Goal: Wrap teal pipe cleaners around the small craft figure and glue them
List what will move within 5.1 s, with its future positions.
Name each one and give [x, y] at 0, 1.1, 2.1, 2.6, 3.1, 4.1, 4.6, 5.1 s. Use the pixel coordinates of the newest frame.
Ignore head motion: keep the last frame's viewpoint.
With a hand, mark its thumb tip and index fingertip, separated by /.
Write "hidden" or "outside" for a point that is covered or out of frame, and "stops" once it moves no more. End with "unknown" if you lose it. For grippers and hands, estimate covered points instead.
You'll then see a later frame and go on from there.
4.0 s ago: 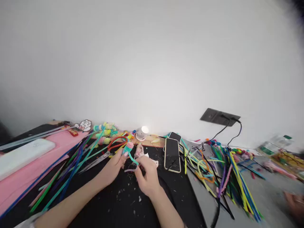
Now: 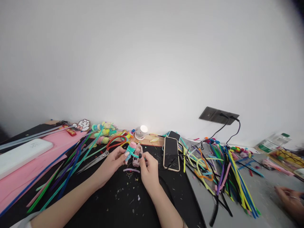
pink craft figure wrapped in teal pipe cleaner: [130, 151] [132, 157] [134, 154] [134, 154] [133, 156] [128, 151] [122, 144] [122, 144]
left hand: [130, 151]/[127, 156] [131, 156]/[134, 160] [134, 156]/[137, 161] [133, 157]/[137, 159] [134, 160]/[136, 166] [130, 155]/[128, 162] [125, 148]/[123, 151] [126, 146]/[126, 143]
right hand: [141, 156]/[140, 165] [138, 154]/[138, 164] [139, 153]/[138, 163] [139, 155]/[139, 163] [140, 154]/[140, 163] [138, 161]/[138, 168] [146, 162]/[145, 152] [146, 162]/[144, 152]

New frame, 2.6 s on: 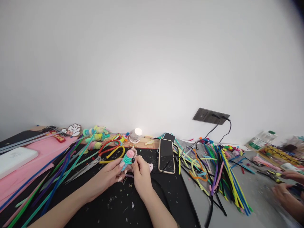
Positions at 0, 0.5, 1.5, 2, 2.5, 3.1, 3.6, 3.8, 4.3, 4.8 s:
pink craft figure wrapped in teal pipe cleaner: [128, 159] [127, 161] [122, 155] [115, 149] [115, 148] [117, 150] stops
left hand: [126, 162]/[131, 163] [127, 165]/[129, 171] [123, 159]/[122, 167] [119, 153]/[117, 156] [119, 151]/[119, 148] [116, 150]/[114, 154] stops
right hand: [133, 159]/[133, 168] [134, 158]/[134, 167] [132, 165]/[131, 174] [141, 166]/[139, 156] [141, 166]/[139, 155] [132, 162]/[130, 166] [131, 163]/[130, 169] [131, 162]/[128, 167] [131, 162]/[127, 157] [132, 161]/[128, 161]

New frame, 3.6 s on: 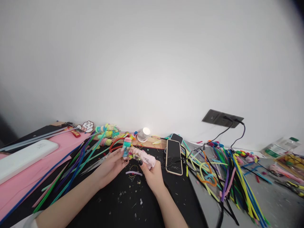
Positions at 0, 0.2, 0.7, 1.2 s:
right hand: [140, 161]/[139, 167] [140, 160]/[137, 165] [140, 160]/[135, 154] [141, 159]/[137, 159]

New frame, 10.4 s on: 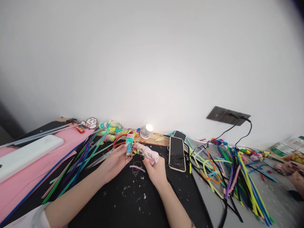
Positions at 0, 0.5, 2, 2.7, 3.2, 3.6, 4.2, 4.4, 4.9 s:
pink craft figure wrapped in teal pipe cleaner: [129, 144] [128, 143] [141, 156] stops
left hand: [130, 144]/[128, 147] [130, 143]/[127, 146] [140, 156]/[139, 160] [140, 155]/[141, 159] [140, 155]/[141, 160] [139, 154]/[141, 161] [140, 156]/[142, 161] [141, 157]/[143, 161] [141, 157]/[141, 160]
right hand: [143, 157]/[141, 158] [151, 159]/[151, 151] [146, 155]/[145, 162] [145, 155]/[145, 162] [145, 155]/[145, 157] [143, 156]/[144, 146] stops

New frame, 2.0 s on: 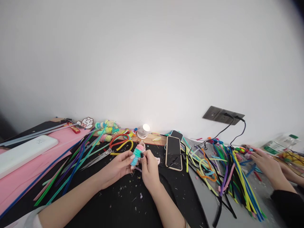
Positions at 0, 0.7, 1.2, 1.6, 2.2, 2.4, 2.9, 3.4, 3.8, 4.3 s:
right hand: [143, 154]/[141, 162] [142, 154]/[142, 162] [141, 155]/[142, 157] [140, 156]/[140, 146] [140, 156]/[139, 147] [140, 156]/[139, 147] [140, 157]/[139, 147] [140, 158]/[139, 147] [140, 158]/[139, 146] [139, 160]/[137, 163]

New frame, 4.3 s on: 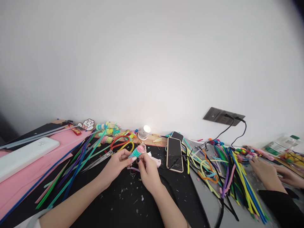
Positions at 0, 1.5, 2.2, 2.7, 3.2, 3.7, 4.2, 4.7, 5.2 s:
left hand: [139, 157]/[134, 158] [136, 154]/[133, 156] [137, 158]/[136, 157] [136, 158]/[133, 157] [137, 160]/[137, 155] [139, 160]/[140, 155] [139, 161]/[140, 155] [139, 160]/[138, 150] [138, 160]/[138, 147]

